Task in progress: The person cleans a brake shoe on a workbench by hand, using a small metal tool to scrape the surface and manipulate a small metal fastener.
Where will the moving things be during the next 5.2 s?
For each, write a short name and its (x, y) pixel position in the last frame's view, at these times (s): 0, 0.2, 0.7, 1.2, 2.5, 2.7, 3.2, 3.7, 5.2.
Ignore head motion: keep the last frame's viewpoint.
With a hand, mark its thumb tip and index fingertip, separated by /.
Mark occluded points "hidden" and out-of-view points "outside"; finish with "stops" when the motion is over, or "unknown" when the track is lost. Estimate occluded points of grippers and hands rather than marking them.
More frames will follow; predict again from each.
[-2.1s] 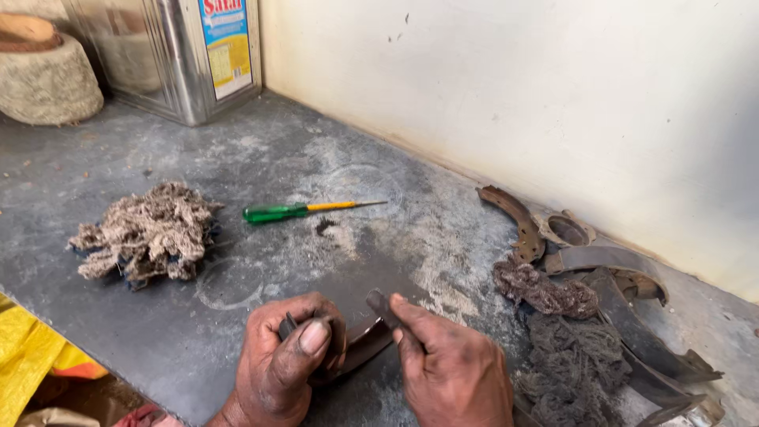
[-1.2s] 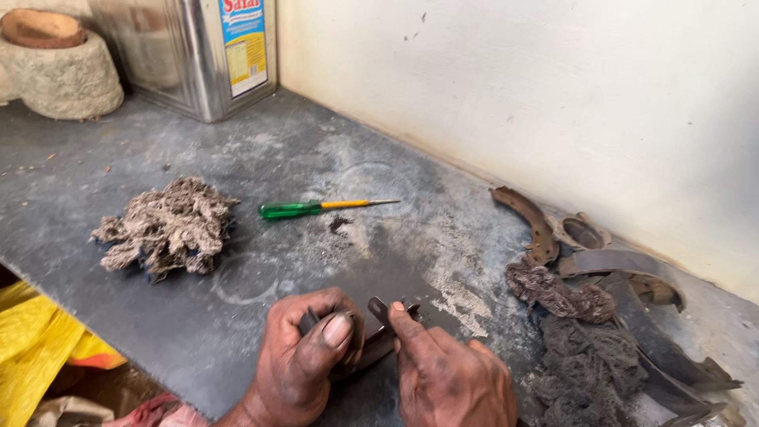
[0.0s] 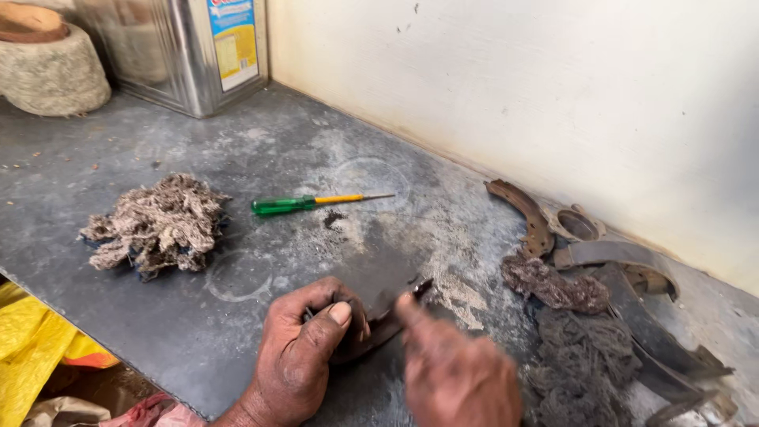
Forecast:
dark curved brake shoe: (375, 332) (375, 329) (353, 326) (354, 326) (374, 328) (390, 314) (381, 305) (386, 302) (388, 295)
small flat metal scraper: (389, 304) (382, 307) (389, 310) (384, 311) (405, 297) (394, 303) (407, 307) (410, 299) (407, 306)
left hand: (343, 310)/(358, 329) (339, 299)/(357, 319) (288, 258)/(321, 283) (293, 257)/(326, 284) (331, 286)/(353, 309) (372, 326)/(372, 328) (417, 404)/(403, 400) (409, 419)/(400, 394) (377, 387)/(385, 378)
right hand: (413, 337)/(406, 294) (399, 338)/(389, 299) (412, 352)/(406, 312) (405, 355)/(399, 315) (421, 327)/(416, 290) (414, 325)/(409, 291) (422, 342)/(423, 300) (429, 340)/(431, 301) (418, 332)/(419, 302)

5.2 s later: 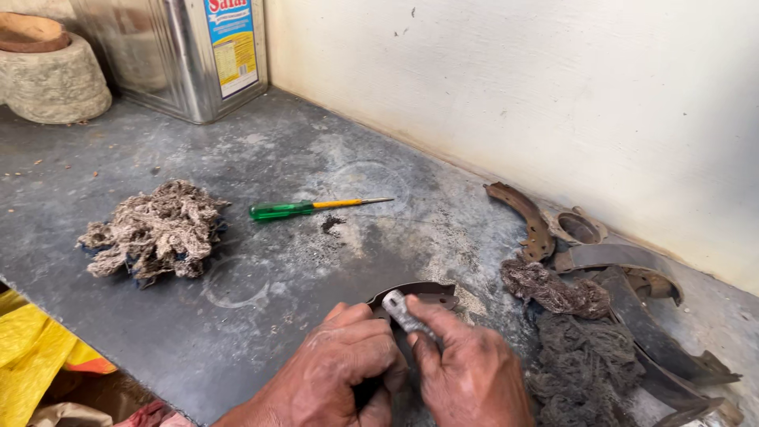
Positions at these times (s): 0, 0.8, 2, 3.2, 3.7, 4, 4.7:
dark curved brake shoe: (382, 302) (370, 306) (370, 303) (409, 286) (413, 289) stops
left hand: (372, 397)/(379, 388) (371, 362)/(367, 244) (374, 355)/(355, 231) (373, 350)/(365, 289) (373, 347)/(368, 280) (370, 348)/(369, 287) (372, 346)/(368, 287)
right hand: (414, 339)/(416, 309) (411, 343)/(409, 310) (413, 343)/(414, 312) (425, 346)/(428, 315) (425, 357)/(424, 326) (426, 350)/(429, 319) (419, 353)/(425, 318)

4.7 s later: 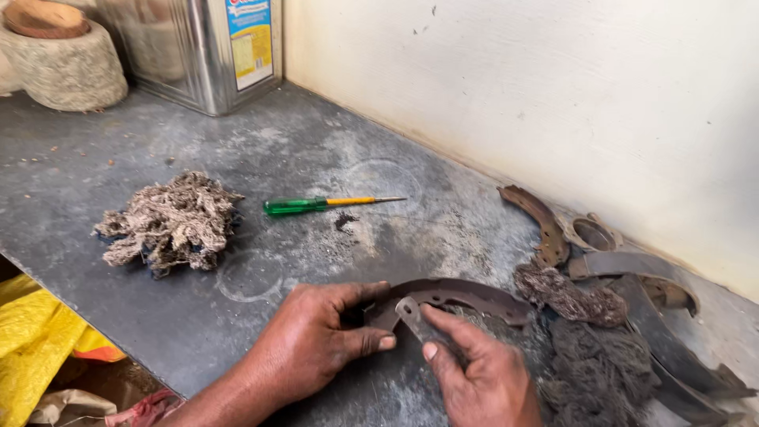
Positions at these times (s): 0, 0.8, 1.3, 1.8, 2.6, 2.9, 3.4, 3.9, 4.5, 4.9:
dark curved brake shoe: (434, 292) (438, 295) (444, 291) (448, 293) (429, 293) (425, 297) (425, 299) (421, 299) (422, 298) (415, 302)
small flat metal scraper: (417, 320) (406, 327) (436, 309) (429, 314) (478, 301) (460, 304) (453, 304) (447, 306) (443, 303) (434, 305)
left hand: (387, 342)/(384, 284) (394, 345)/(395, 287) (394, 348)/(391, 290) (401, 347)/(394, 290) (420, 382)/(407, 354) (420, 381)/(408, 356) (420, 376)/(402, 354) (420, 373)/(400, 354) stops
right hand: (431, 352)/(437, 318) (410, 347)/(409, 297) (445, 341)/(449, 310) (446, 341)/(442, 311) (481, 324)/(492, 289) (471, 329)/(474, 305) (453, 325)/(461, 287) (454, 330)/(455, 292) (452, 324)/(449, 289) (444, 333)/(449, 290)

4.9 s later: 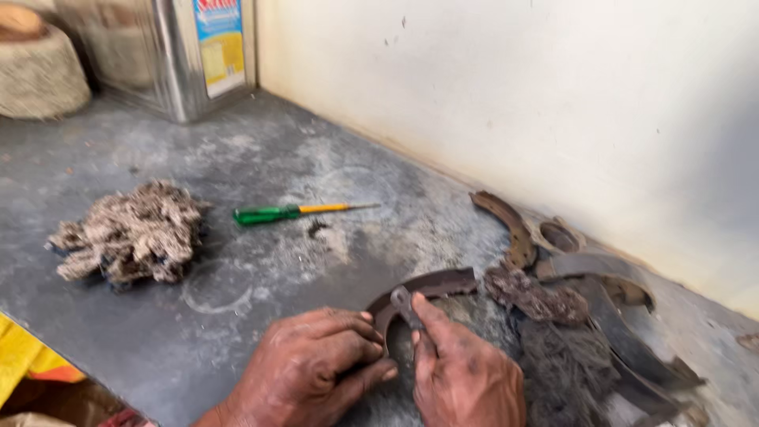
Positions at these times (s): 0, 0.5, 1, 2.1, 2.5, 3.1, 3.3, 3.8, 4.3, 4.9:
dark curved brake shoe: (387, 306) (399, 314) (402, 320) (402, 321) (402, 330) (397, 327) (399, 337) stops
small flat metal scraper: (407, 308) (483, 298) (466, 304) (447, 298) (430, 320) (431, 318) (429, 328) (423, 332) stops
left hand: (389, 374)/(372, 354) (425, 413)/(398, 400) (434, 426)/(404, 414) (429, 416)/(399, 412) (422, 423)/(400, 412) (421, 426)/(393, 414) outside/(408, 421) outside/(414, 418) outside/(406, 423) (419, 426)/(405, 418)
right hand: (416, 335)/(421, 293) (481, 309)/(490, 286) (466, 321)/(477, 291) (454, 321)/(462, 290) (435, 334)/(433, 300) (454, 341)/(448, 321) (441, 351)/(434, 318) (436, 352)/(431, 322) (435, 350)/(432, 319) (422, 343)/(420, 312)

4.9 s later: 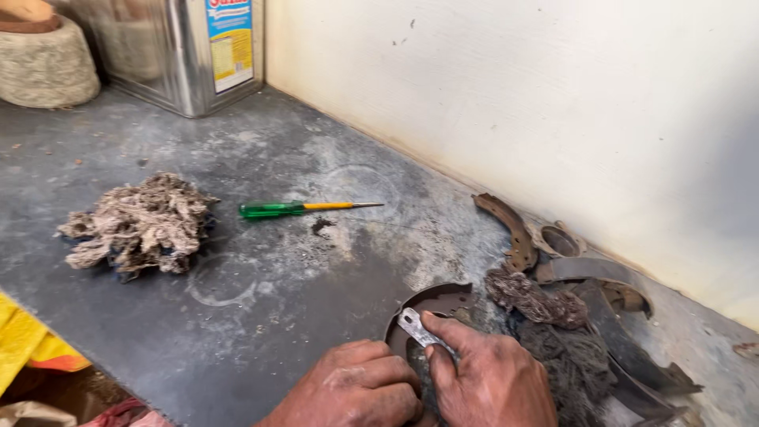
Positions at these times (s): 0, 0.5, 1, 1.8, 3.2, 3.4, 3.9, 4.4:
dark curved brake shoe: (397, 333) (399, 327) (401, 334) (399, 332) (415, 323) (403, 323) (409, 329) (403, 332)
small flat metal scraper: (420, 330) (438, 313) (428, 330) (432, 334) hidden (490, 311) (436, 322) (426, 332)
left hand: (419, 422)/(405, 414) (423, 424)/(393, 414) outside/(405, 416) outside/(406, 419) (426, 421)/(419, 410) stops
right hand: (423, 340)/(421, 310) (454, 337)/(455, 313) (441, 348)/(437, 317) (442, 351)/(440, 317) (489, 344)/(489, 313) (503, 339)/(504, 307) (449, 343)/(449, 314) (440, 342)/(437, 310)

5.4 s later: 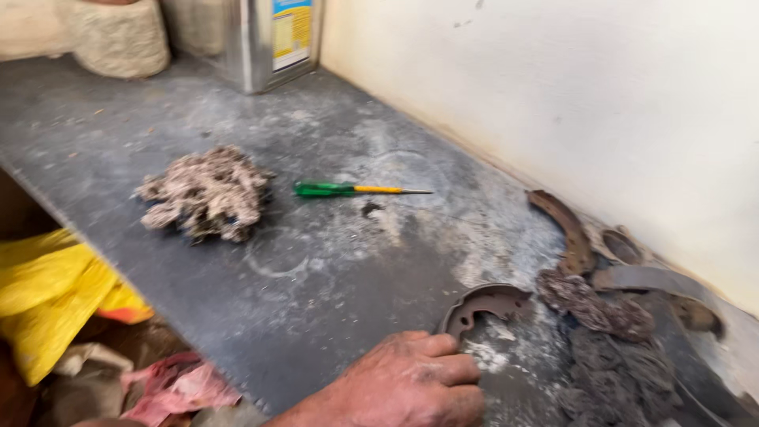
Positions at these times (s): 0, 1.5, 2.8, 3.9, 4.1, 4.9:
dark curved brake shoe: (460, 318) (473, 327) (460, 319) stops
small flat metal scraper: hidden (526, 328) (502, 336) (516, 320) (509, 324) (494, 319)
left hand: (463, 426)/(455, 414) outside/(456, 420) outside/(452, 414) (457, 424)/(456, 399) (457, 417)/(458, 399) (462, 416)/(458, 393)
right hand: (560, 360)/(563, 328) (535, 350)/(541, 324) (507, 362)/(515, 331) (519, 345)/(529, 318) (515, 348)/(523, 323) (507, 345)/(514, 312)

